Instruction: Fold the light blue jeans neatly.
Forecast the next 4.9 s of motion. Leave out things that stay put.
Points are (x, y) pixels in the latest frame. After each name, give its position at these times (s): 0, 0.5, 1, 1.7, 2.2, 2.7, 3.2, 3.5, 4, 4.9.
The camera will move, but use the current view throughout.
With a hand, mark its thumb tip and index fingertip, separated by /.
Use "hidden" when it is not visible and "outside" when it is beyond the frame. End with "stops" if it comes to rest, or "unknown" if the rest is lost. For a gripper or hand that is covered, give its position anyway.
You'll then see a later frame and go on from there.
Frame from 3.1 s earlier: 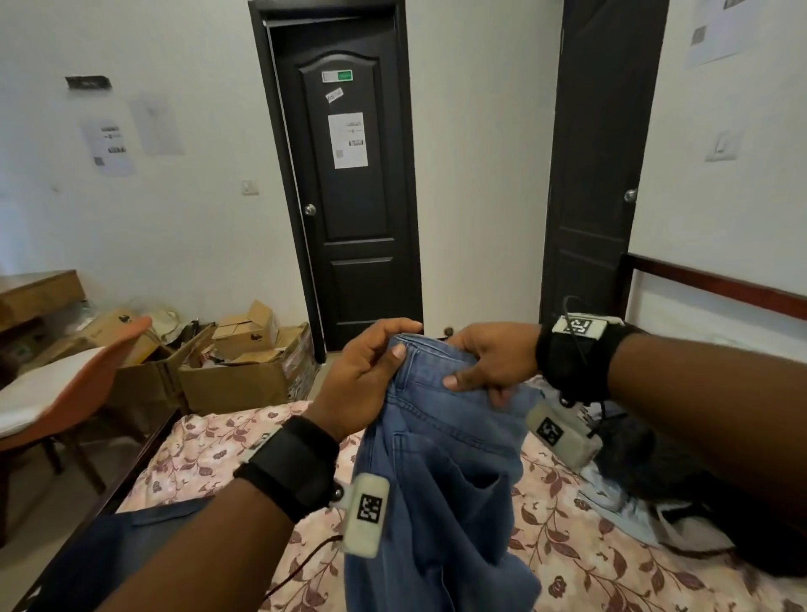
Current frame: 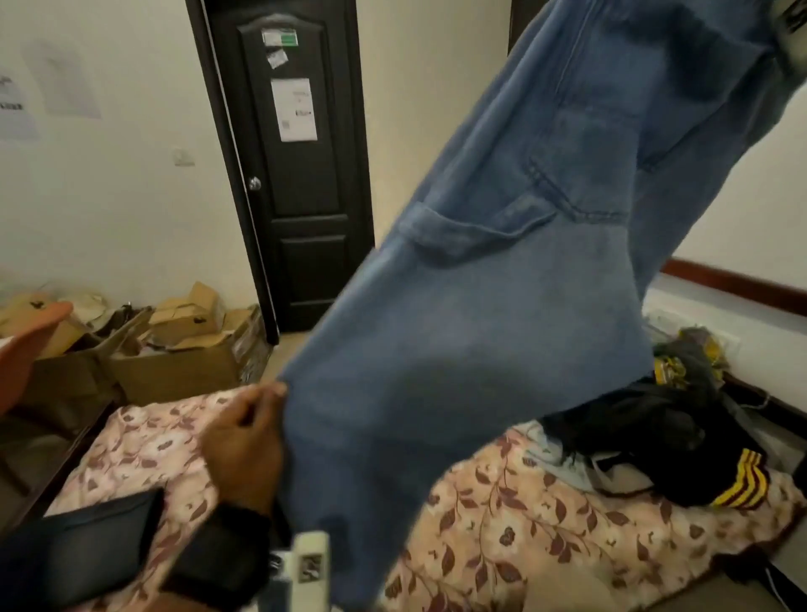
light blue jeans: hidden hidden hidden (391, 550) (376, 542) (381, 544) (374, 540) (373, 555) (370, 565) (388, 555)

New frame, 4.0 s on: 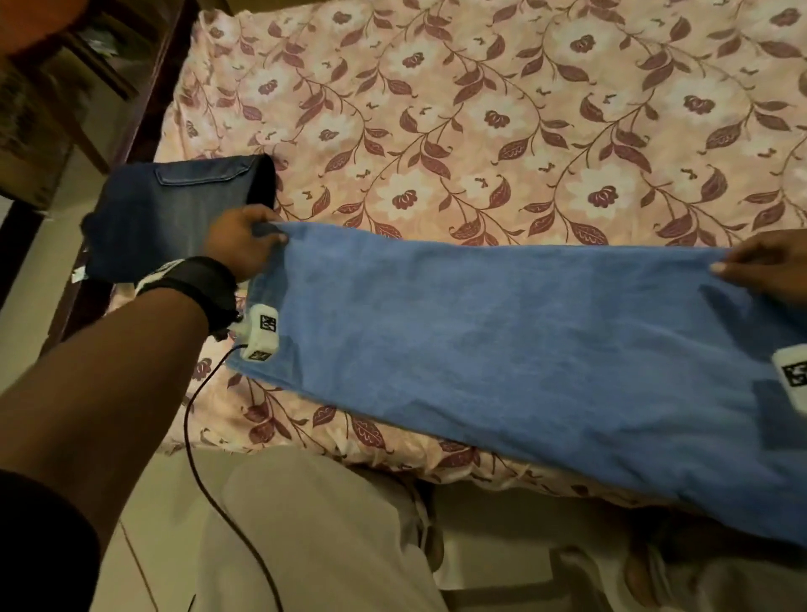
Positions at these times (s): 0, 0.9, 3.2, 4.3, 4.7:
light blue jeans: (567, 353) (618, 368) hidden (770, 353) (656, 366)
left hand: (279, 241)/(279, 236) (281, 326)/(260, 325) unknown
right hand: (747, 260)/(759, 257) outside outside (664, 414)/(687, 418) (664, 275)/(650, 267)

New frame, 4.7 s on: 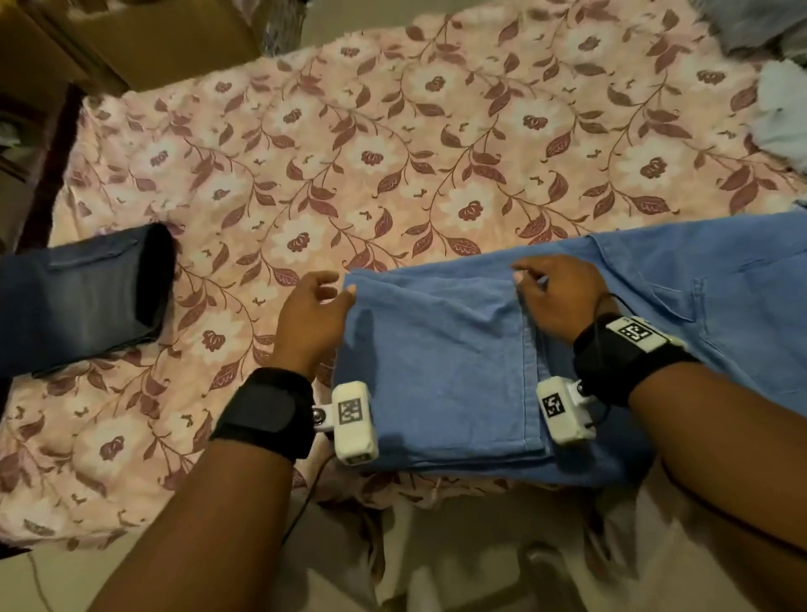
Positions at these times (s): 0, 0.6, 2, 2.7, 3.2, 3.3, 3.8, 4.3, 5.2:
light blue jeans: (530, 353) (526, 345) (524, 340) (523, 342) (525, 350) (529, 350) (627, 344) (647, 345) (644, 375)
left hand: (349, 283)/(337, 274) (375, 280)/(374, 261) (370, 292)/(366, 287) (375, 264)/(355, 285) (358, 303)/(357, 281) (351, 385)/(355, 366) (385, 433)/(359, 402) (460, 442)/(406, 358) (413, 395)/(390, 376)
right hand: (519, 272)/(512, 267) (530, 273)/(540, 291) (520, 281)/(523, 277) (521, 278)/(540, 290) (512, 287)/(530, 290) (506, 299)/(535, 300) (522, 356)/(544, 275) (585, 349)/(621, 279) (599, 321)/(618, 314)

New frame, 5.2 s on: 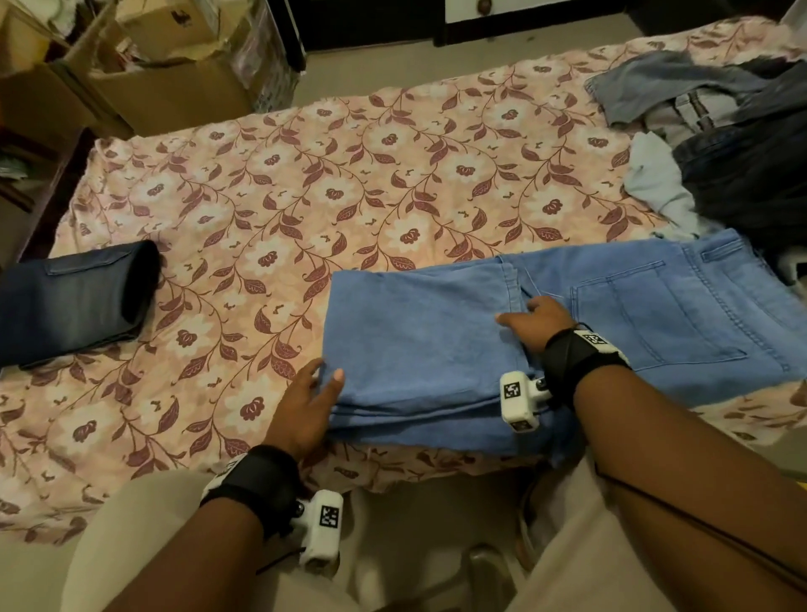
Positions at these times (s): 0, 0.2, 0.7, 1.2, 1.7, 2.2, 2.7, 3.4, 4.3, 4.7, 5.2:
light blue jeans: (517, 351) (511, 335) (508, 340) (404, 369) (381, 379) (350, 343) (340, 347) (274, 355) (274, 355) (274, 355) (368, 330)
left hand: (345, 372)/(331, 362) (345, 375)/(339, 399) (340, 357)/(346, 353) (229, 348)/(199, 381) (220, 351)/(171, 356) (324, 361)/(297, 319) (338, 378)/(297, 320) (334, 379)/(279, 326) (325, 366)/(284, 328) (308, 374)/(263, 334) (255, 349)/(212, 340)
right hand: (497, 318)/(517, 315) (508, 297)/(517, 305) (513, 310)/(553, 283) (566, 330)/(616, 328) (504, 306)/(549, 281) (380, 270)/(385, 274) (386, 285)/(390, 277) (284, 315)/(299, 295) (259, 247)/(267, 236) (351, 351)/(364, 285) (362, 392)/(368, 347)

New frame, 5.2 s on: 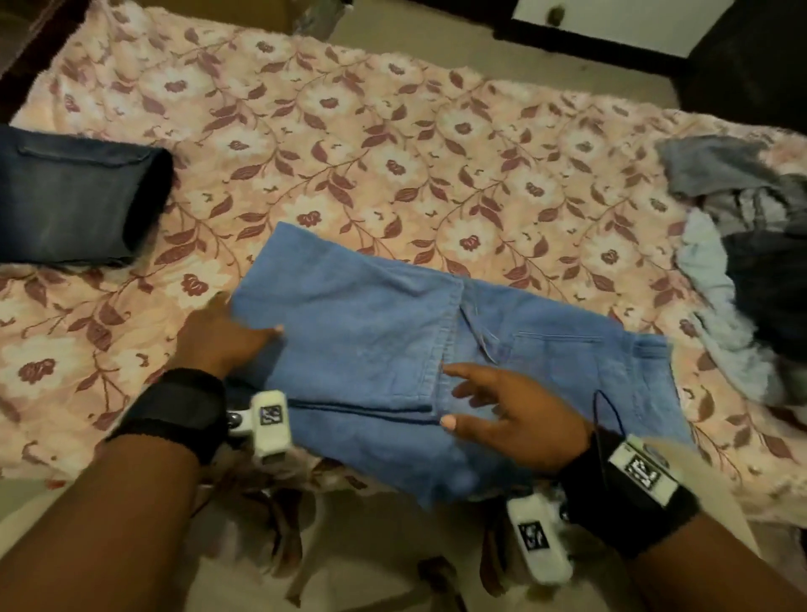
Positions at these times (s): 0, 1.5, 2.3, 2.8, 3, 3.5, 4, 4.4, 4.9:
light blue jeans: (460, 353) (599, 405) (629, 443) (604, 456) (605, 458) (607, 466) (624, 456) (626, 426) (600, 420)
left hand: (286, 324)/(229, 297) (413, 445)/(412, 390) (402, 421)/(401, 415) (396, 415)/(387, 419) (403, 421)/(395, 410) (410, 426)/(407, 423) (464, 404)/(440, 403) (542, 314)/(541, 293) (510, 295)/(496, 287)
right hand: (444, 422)/(441, 365) (519, 421)/(517, 396) (525, 423)/(529, 413) (516, 432)/(513, 412) (502, 439)/(502, 420) (477, 456)/(486, 437) (496, 452)/(510, 441) (497, 435)/(500, 431) (497, 467)/(489, 466)

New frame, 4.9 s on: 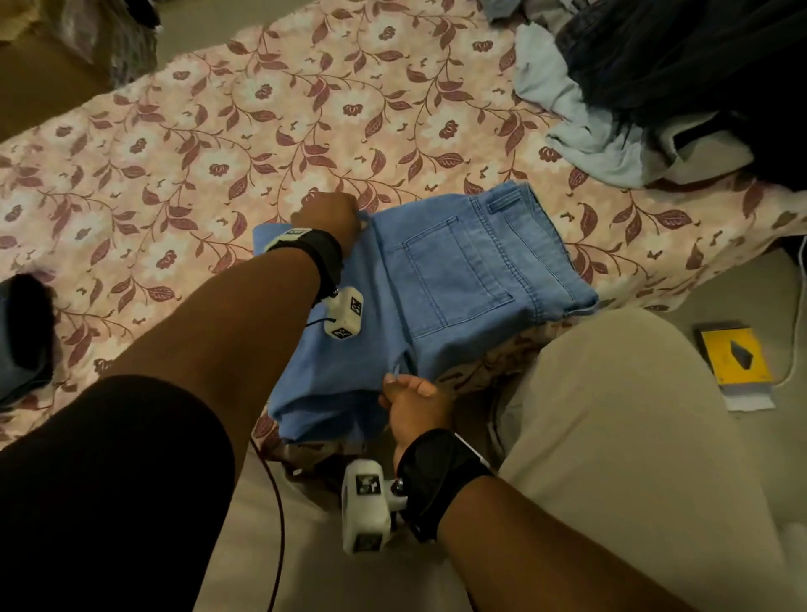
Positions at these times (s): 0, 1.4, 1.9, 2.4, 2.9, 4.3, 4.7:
left hand: (357, 224)/(345, 224) (358, 219)/(350, 229) (365, 211)/(348, 211) (290, 413)/(288, 411) (279, 445)/(283, 449) (340, 286)/(310, 242) (348, 364)/(333, 320)
right hand: (388, 379)/(386, 381) (410, 345)/(419, 355) (405, 369)/(415, 356) (424, 383)/(412, 378) (420, 364)/(413, 360) (336, 314)/(363, 234) (339, 366)/(355, 310)

